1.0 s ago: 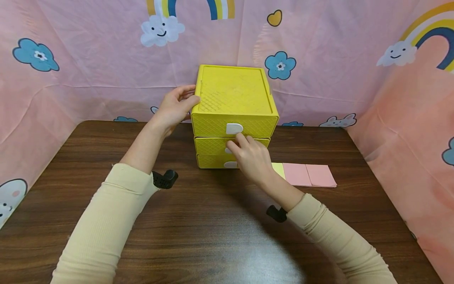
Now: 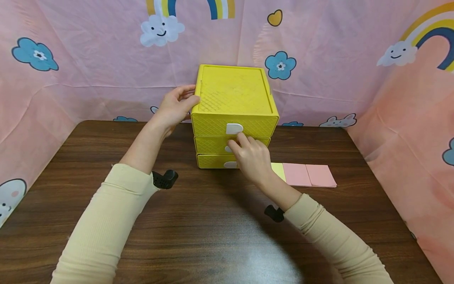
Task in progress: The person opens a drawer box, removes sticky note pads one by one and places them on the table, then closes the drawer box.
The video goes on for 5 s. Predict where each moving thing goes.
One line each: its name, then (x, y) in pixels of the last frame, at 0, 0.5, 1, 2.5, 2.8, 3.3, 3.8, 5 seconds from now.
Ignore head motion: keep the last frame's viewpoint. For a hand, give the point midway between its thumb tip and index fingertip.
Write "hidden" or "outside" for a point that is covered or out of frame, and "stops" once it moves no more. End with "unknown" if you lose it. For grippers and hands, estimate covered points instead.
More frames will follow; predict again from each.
right hand: (226, 144) (225, 144) (224, 145) (226, 166) (225, 165) (224, 166) (223, 163) (222, 170)

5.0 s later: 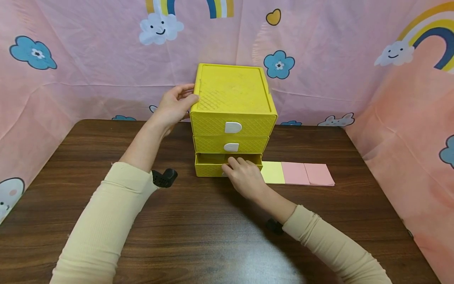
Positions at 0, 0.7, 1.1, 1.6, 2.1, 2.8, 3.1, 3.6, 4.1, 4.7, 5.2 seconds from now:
yellow plastic drawer: (228, 166) (228, 168) (228, 169) (228, 172) (228, 174) (228, 178) (228, 179) (227, 182) (228, 185) (228, 187) (229, 188)
right hand: (221, 168) (221, 174) (220, 177) (219, 181) (220, 185) (221, 194) (221, 199) (220, 205) (222, 211) (224, 215) (225, 218)

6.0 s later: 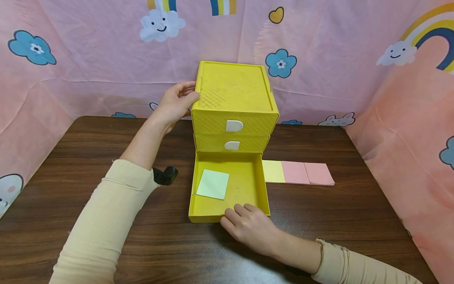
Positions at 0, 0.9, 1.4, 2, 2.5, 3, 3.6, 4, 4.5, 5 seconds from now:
right hand: (225, 219) (225, 221) (224, 223) (221, 219) (218, 215) (215, 207) (213, 194) (212, 186) (212, 182) (210, 182)

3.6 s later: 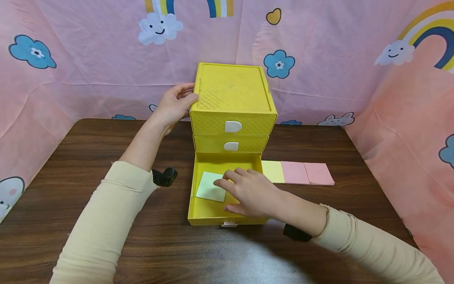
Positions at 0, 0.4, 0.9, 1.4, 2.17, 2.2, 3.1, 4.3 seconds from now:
right hand: (213, 195) (211, 187) (211, 183) (209, 183) (212, 184) (212, 185) (208, 189) (210, 184)

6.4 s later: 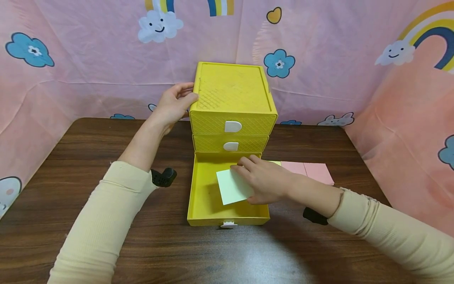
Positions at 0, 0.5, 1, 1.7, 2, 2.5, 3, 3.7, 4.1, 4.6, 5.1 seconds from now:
green sticky note pad: (235, 185) (247, 182) (261, 176) (278, 172) (282, 172) (289, 169) (300, 168) (320, 169) (329, 169) (337, 172) (340, 172)
right hand: (232, 184) (244, 182) (256, 176) (274, 175) (279, 175) (285, 174) (298, 173) (317, 174) (325, 176) (334, 178) (338, 178)

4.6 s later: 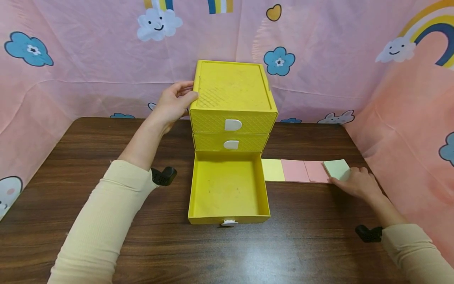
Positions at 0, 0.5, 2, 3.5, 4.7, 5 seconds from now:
right hand: (334, 176) (338, 176) (337, 175) (329, 161) (292, 160) (280, 165)

